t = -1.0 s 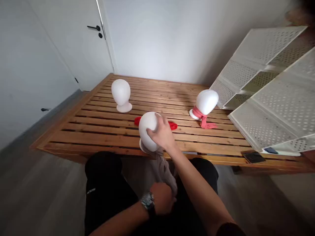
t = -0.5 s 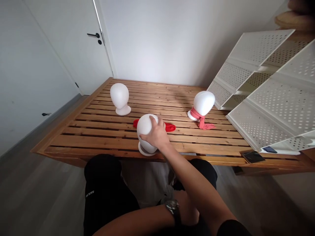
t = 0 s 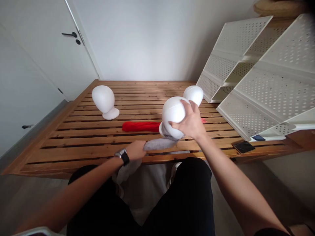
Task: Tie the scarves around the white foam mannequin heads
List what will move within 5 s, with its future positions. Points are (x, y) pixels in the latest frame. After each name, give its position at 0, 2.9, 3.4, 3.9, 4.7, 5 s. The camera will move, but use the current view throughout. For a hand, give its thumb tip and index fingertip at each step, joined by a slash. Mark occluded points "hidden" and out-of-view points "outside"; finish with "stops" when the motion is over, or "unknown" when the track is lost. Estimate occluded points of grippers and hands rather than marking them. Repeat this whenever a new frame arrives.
white foam mannequin head: (174, 117) (199, 114) stops
white foam mannequin head: (104, 101) (101, 97) (140, 129) (142, 129) stops
gray scarf: (160, 144) (183, 125) stops
bright red sheer scarf: (143, 127) (143, 127) (143, 127) (143, 127) (121, 114) (125, 107)
left hand: (146, 150)/(147, 149) (118, 112)/(113, 110) (148, 143)/(135, 138) (144, 150)/(133, 139) (129, 117)/(127, 118) (122, 96)/(121, 97)
right hand: (169, 123)/(182, 100) (168, 149)/(167, 144) (166, 153)/(164, 149) (167, 140)/(166, 137) (162, 139)/(164, 133) (163, 139)/(165, 132)

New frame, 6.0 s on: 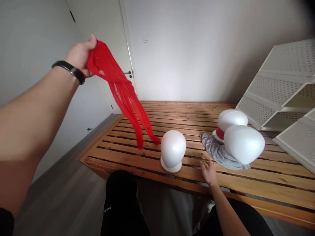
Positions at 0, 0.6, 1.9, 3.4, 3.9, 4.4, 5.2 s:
bright red sheer scarf: (120, 85) (101, 102) (88, 158) (154, 106) (173, 118) (156, 152) (192, 181)
left hand: (96, 35)/(96, 50) outside/(73, 9) unknown
right hand: (201, 161)/(204, 157) (173, 153)/(178, 130) (53, 116)/(64, 94) (149, 175)/(161, 171) unknown

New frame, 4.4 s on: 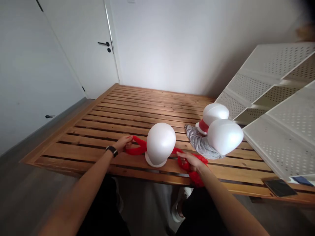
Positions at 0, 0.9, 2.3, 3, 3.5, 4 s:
white foam mannequin head: (160, 143) (160, 143) (160, 143) (160, 143) (150, 145) (152, 146)
bright red sheer scarf: (141, 148) (179, 177) (161, 173) (149, 167) (147, 180) hidden
right hand: (175, 155)/(180, 159) (159, 170)/(163, 165) (172, 172)/(170, 170) (170, 170)/(172, 166) (139, 145)/(157, 126) (141, 147)/(155, 127)

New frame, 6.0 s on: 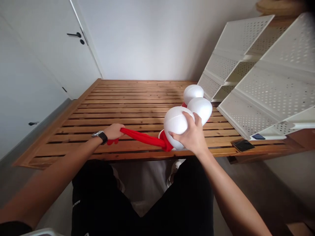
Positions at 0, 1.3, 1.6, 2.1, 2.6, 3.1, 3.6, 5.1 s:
white foam mannequin head: (178, 127) (208, 132) (209, 132) (211, 134) stops
bright red sheer scarf: (147, 138) (183, 136) stops
left hand: (125, 134)/(125, 134) (171, 132)/(173, 121) (158, 141)/(160, 131) unknown
right hand: (173, 133)/(185, 113) (204, 135)/(220, 119) (205, 135)/(225, 119) (206, 162)/(207, 172) (200, 162)/(201, 167) (163, 158)/(163, 147) (155, 161)/(154, 142) (157, 161)/(157, 143)

